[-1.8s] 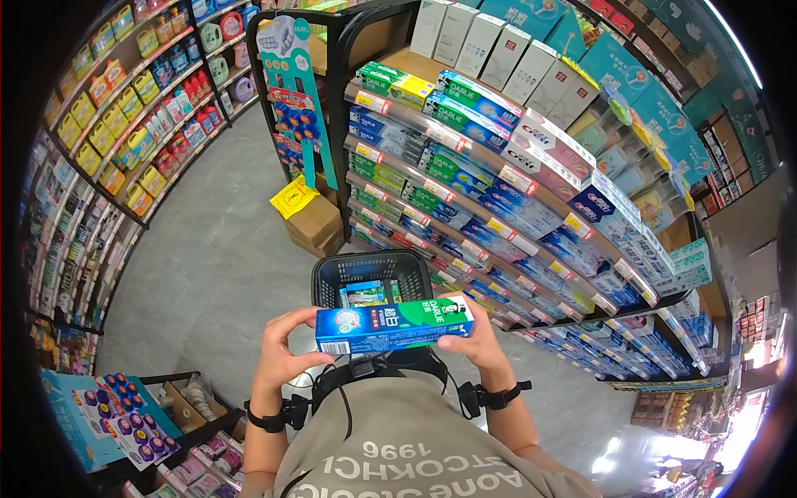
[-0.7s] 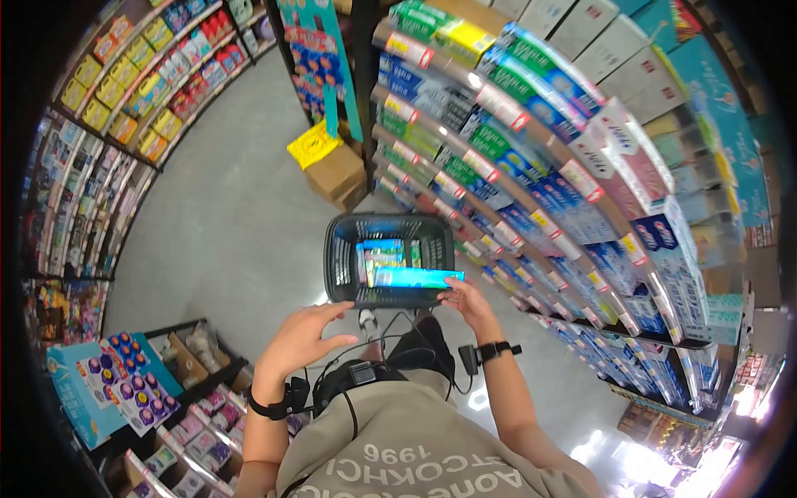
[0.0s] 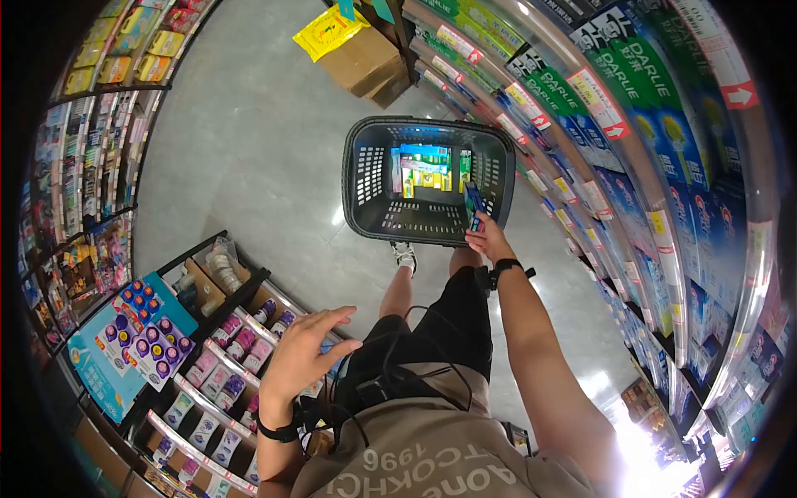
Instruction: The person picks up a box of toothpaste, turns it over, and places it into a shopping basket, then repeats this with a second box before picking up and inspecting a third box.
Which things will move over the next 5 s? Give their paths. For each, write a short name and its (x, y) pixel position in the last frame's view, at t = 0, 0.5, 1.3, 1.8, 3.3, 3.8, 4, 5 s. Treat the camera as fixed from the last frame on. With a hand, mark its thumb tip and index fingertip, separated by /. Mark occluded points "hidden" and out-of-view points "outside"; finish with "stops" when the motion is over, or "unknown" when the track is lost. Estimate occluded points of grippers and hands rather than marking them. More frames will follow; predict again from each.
blue and green Darlie toothpaste box: (473, 207) (421, 195) (421, 195) (421, 195) (421, 195) (421, 195) (421, 195) hidden
left hand: (359, 347)/(353, 312) (380, 343)/(378, 303) outside/(430, 486) outside (168, 424)/(224, 451) (150, 402)/(189, 420) (151, 405)/(183, 413) outside
right hand: (477, 211)/(473, 222) (470, 227)/(471, 233) outside outside unknown

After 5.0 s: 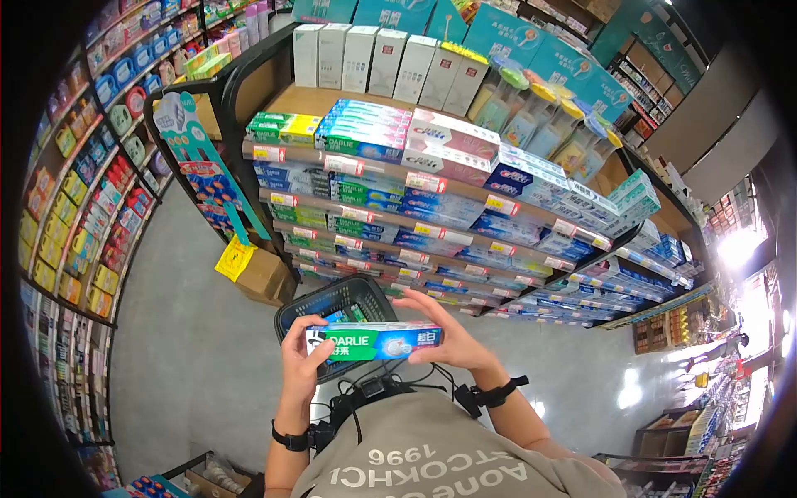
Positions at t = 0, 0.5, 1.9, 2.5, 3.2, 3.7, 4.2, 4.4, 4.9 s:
green, blue and pink Darlie toothpaste box: (374, 342) (409, 342) hidden hidden (448, 369) (458, 381) (453, 382) (454, 382) (461, 371)
left hand: (333, 344)/(324, 324) (368, 343)/(357, 327) unknown
right hand: (411, 368)/(406, 293) (444, 368)/(440, 323) unknown

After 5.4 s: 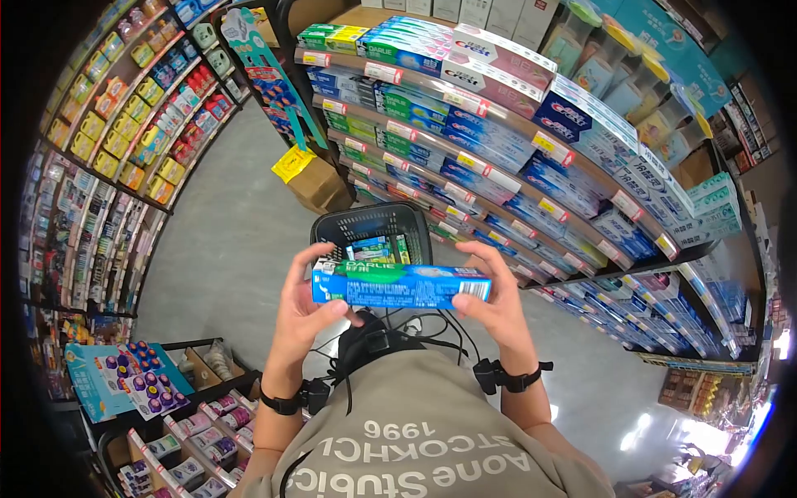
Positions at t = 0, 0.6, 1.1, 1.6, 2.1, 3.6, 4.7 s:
green, blue and pink Darlie toothpaste box: (401, 285) (414, 287) (426, 297) (435, 296) (425, 294) (462, 296) (409, 279)
left hand: (350, 305)/(336, 248) (358, 295)/(352, 259) (377, 309)/(363, 267) (382, 303)/(375, 263) (368, 296)/(367, 262) (398, 283)/(401, 284) (350, 272)/(356, 277)
right hand: (451, 301)/(461, 246) (464, 317)/(469, 268) (470, 323)/(477, 277) (477, 326)/(487, 281) (467, 325)/(480, 278) (516, 303)/(505, 305) (465, 273)/(455, 280)

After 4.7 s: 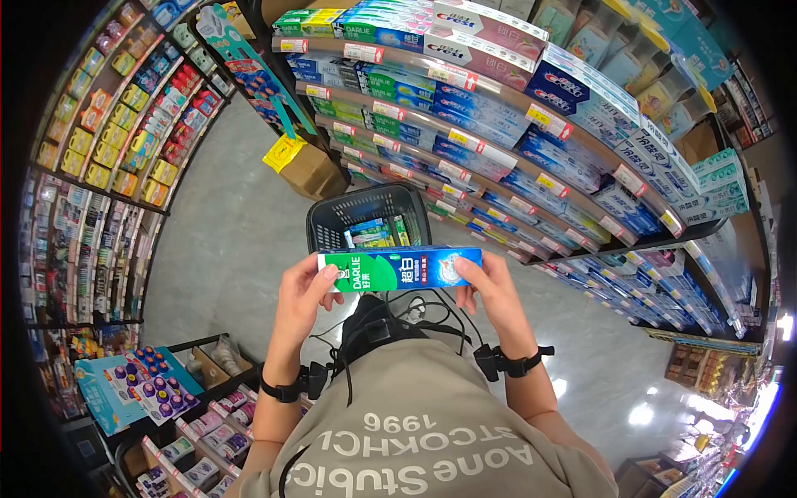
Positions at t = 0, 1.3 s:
green, blue and pink Darlie toothpaste box: (398, 270) (399, 237)
left hand: (334, 267)/(343, 271) (351, 250)/(346, 246)
right hand: (458, 260)/(448, 267) (429, 260)/(462, 190)

